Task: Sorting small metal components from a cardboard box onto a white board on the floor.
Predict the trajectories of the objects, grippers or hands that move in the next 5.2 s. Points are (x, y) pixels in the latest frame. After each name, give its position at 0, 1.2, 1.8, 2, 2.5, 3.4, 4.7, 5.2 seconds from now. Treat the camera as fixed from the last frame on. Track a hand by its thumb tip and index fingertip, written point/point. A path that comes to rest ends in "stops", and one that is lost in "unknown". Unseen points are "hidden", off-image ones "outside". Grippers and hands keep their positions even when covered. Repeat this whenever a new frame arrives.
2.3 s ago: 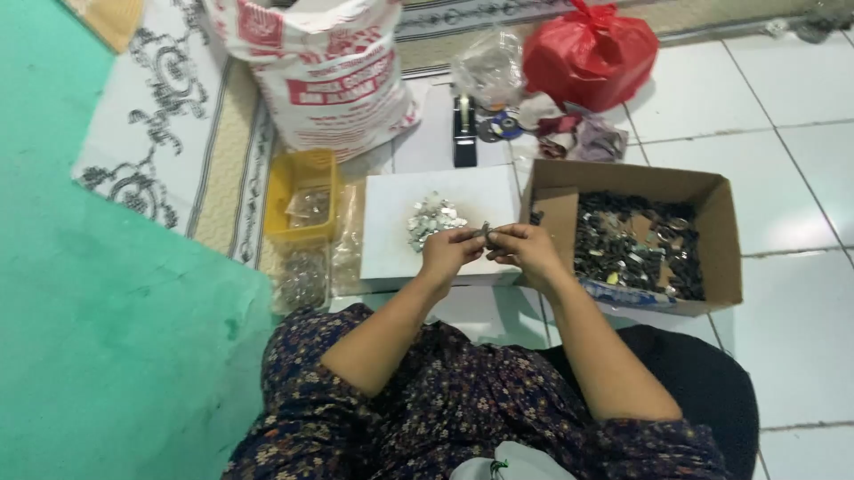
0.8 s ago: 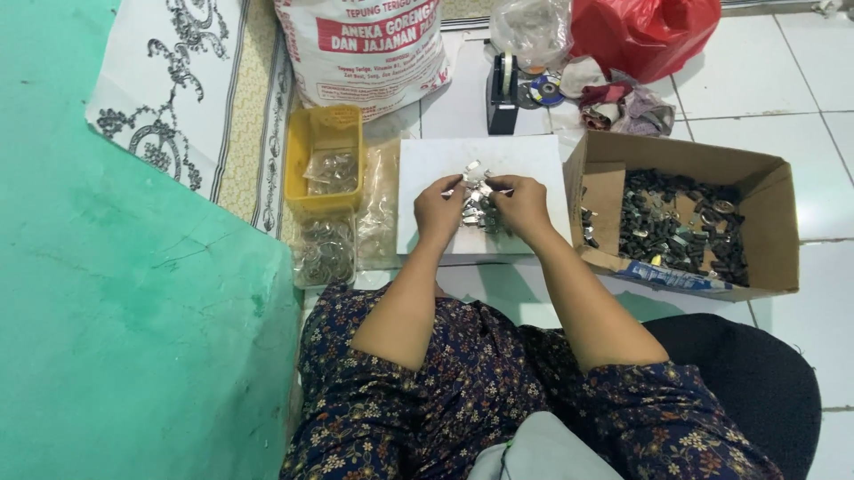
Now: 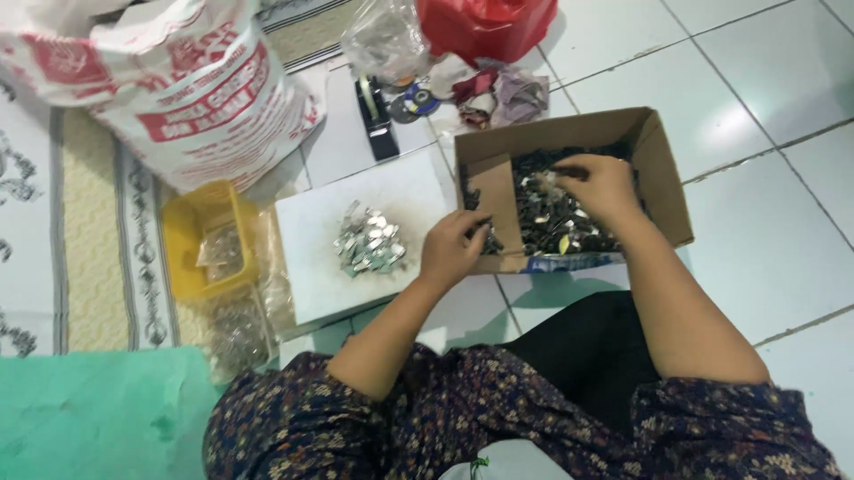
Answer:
small bunch of metal pieces: hidden hidden (530, 193) (531, 193) (533, 196) (539, 183) (367, 235) hidden
left hand: (486, 228)/(489, 218) (541, 215)/(538, 202) (525, 192)/(519, 185) (526, 192)/(519, 184) (529, 200)/(523, 192) (537, 187)/(530, 184) (353, 248)/(344, 237) (386, 244)/(385, 228)
right hand: (562, 183)/(560, 169) (559, 193)/(562, 187) (542, 202)/(542, 190) (540, 208)/(541, 195) (541, 192)/(543, 188) (544, 193)/(547, 179) (396, 234)/(382, 223) (462, 238)/(459, 225)

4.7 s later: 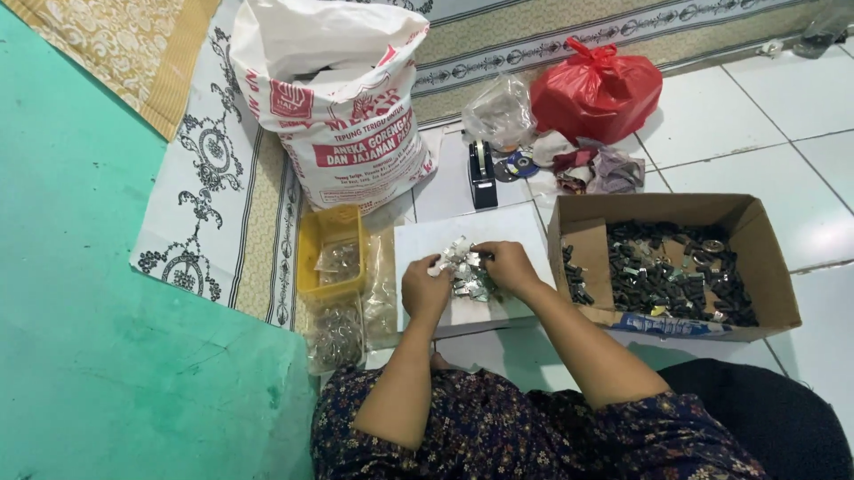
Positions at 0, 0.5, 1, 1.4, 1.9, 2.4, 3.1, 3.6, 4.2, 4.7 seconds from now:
left hand: (447, 271)/(438, 259) (486, 269)/(490, 255) (630, 280)/(636, 266) (609, 268)/(611, 252) (622, 255)/(618, 254) (610, 261)/(601, 255) (618, 246)/(613, 245) (607, 253)/(602, 249) (602, 256)/(600, 245) (610, 255)/(603, 245)
right hand: (485, 265)/(473, 253) (548, 278)/(545, 267) (697, 272)/(704, 262) (661, 262)/(662, 261) (649, 257)/(656, 252) (636, 263)/(642, 252) (629, 255)/(629, 249) (644, 255)/(647, 248) (645, 252)/(648, 248) (611, 267)/(612, 262)

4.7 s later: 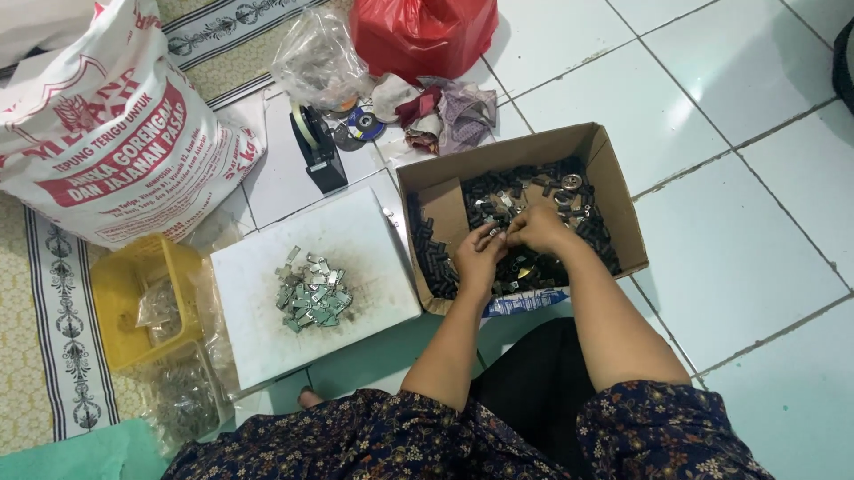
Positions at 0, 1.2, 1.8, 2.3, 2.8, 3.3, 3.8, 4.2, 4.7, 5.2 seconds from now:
small bunch of metal pieces: (495, 233) (484, 236) (434, 259) (326, 281) (339, 287) hidden hidden hidden hidden hidden
left hand: (501, 236)/(494, 222) (483, 235)/(475, 226) (434, 271)/(422, 250) (320, 297)/(313, 285) (300, 287)/(290, 274) (385, 308)/(381, 289) (526, 254)/(531, 245) (521, 249)/(518, 239) stops
right hand: (507, 245)/(509, 237) (547, 243)/(557, 238) (443, 272)/(449, 252) (330, 289)/(337, 276) (362, 284)/(359, 265) (458, 263)/(455, 248) (561, 232)/(559, 217) (558, 237)/(554, 229) (558, 231)/(557, 231) (553, 238)/(549, 232)

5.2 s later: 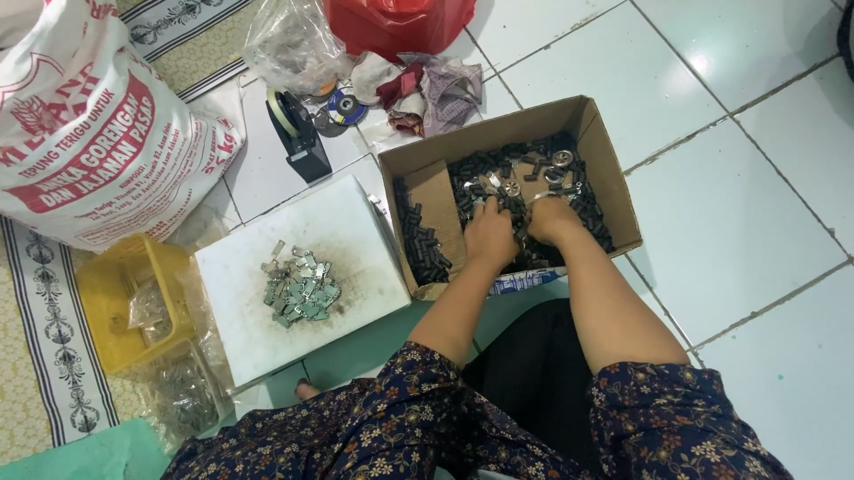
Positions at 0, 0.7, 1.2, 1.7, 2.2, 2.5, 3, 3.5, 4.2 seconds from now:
small bunch of metal pieces: hidden (511, 215) (511, 210) (509, 218) (509, 211) (512, 204) (511, 208) (491, 219) (315, 290)
left hand: (506, 235)/(504, 226) (506, 217)/(501, 204) (509, 217)/(502, 203) (507, 213)/(500, 204) (499, 205)/(496, 198) (507, 214)/(499, 198) (512, 217)/(499, 201) (488, 224)/(481, 207) (309, 301)/(300, 282)
right hand: (538, 226)/(534, 219) (521, 213)/(524, 206) (521, 217)/(523, 207) (527, 211)/(526, 202) (521, 215)/(519, 199) (520, 208)/(520, 194) (516, 210)/(518, 198) (499, 221)/(500, 207) (322, 297)/(316, 276)

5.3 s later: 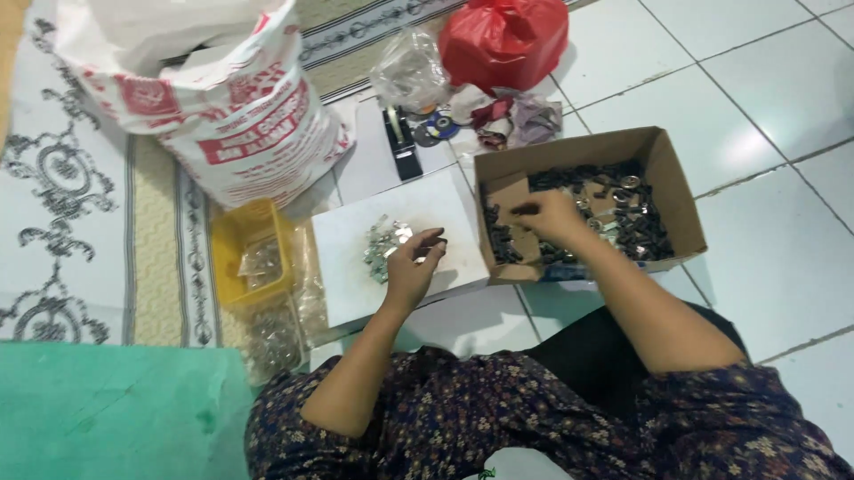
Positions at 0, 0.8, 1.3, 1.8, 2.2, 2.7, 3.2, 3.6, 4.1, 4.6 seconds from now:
small bunch of metal pieces: hidden hidden hidden (592, 219) (592, 209) (571, 212) (564, 217) (562, 216) (573, 212) (565, 214)
left hand: (442, 247)/(440, 232) (585, 242)/(588, 232) (579, 226)/(579, 224) (586, 227)/(585, 221) (587, 217)/(584, 207) (576, 214)/(570, 206) (570, 222)/(562, 211) (567, 222)/(561, 211) (573, 215)/(568, 205) (568, 212)/(561, 205)
right hand: (518, 223)/(516, 211) (612, 237)/(619, 231) (614, 227)/(614, 232) (605, 219)/(608, 219) (595, 211)/(597, 211) (603, 236)/(601, 217) (607, 223)/(601, 215) (596, 231)/(597, 222) (576, 213)/(581, 203) (599, 225)/(596, 218)

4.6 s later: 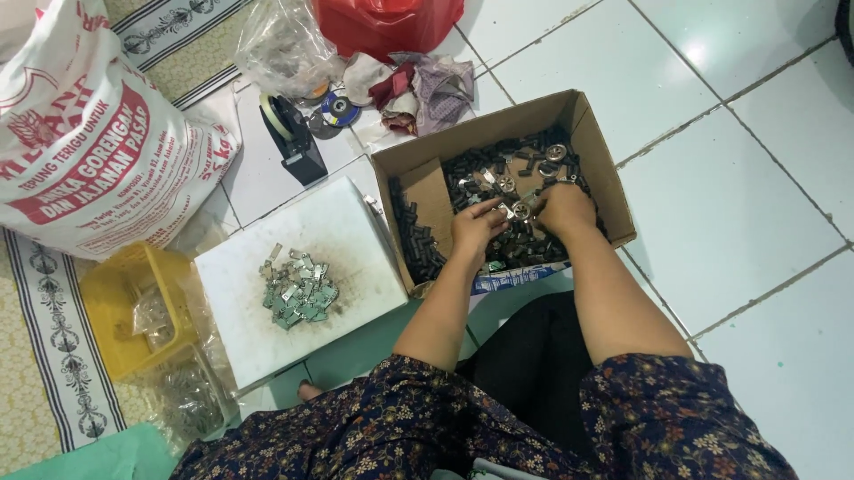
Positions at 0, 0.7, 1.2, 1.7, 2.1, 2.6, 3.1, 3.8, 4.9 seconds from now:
small bunch of metal pieces: (503, 211) (455, 237) (337, 298) (295, 276) (314, 288) hidden hidden hidden hidden
left hand: (505, 211)/(497, 201) (463, 245)/(451, 225) (341, 315)/(328, 293) (294, 297)/(283, 281) (289, 298)/(269, 276) (330, 286)/(326, 268) (472, 213)/(474, 199) (478, 213)/(480, 204) (453, 194)/(450, 198)
right hand: (543, 216)/(540, 207) (488, 235)/(487, 222) (351, 307)/(353, 286) (313, 286)/(303, 267) (337, 291)/(327, 272) (529, 197)/(534, 185) (514, 194)/(508, 179) (491, 192)/(493, 182) (490, 185)/(497, 181)

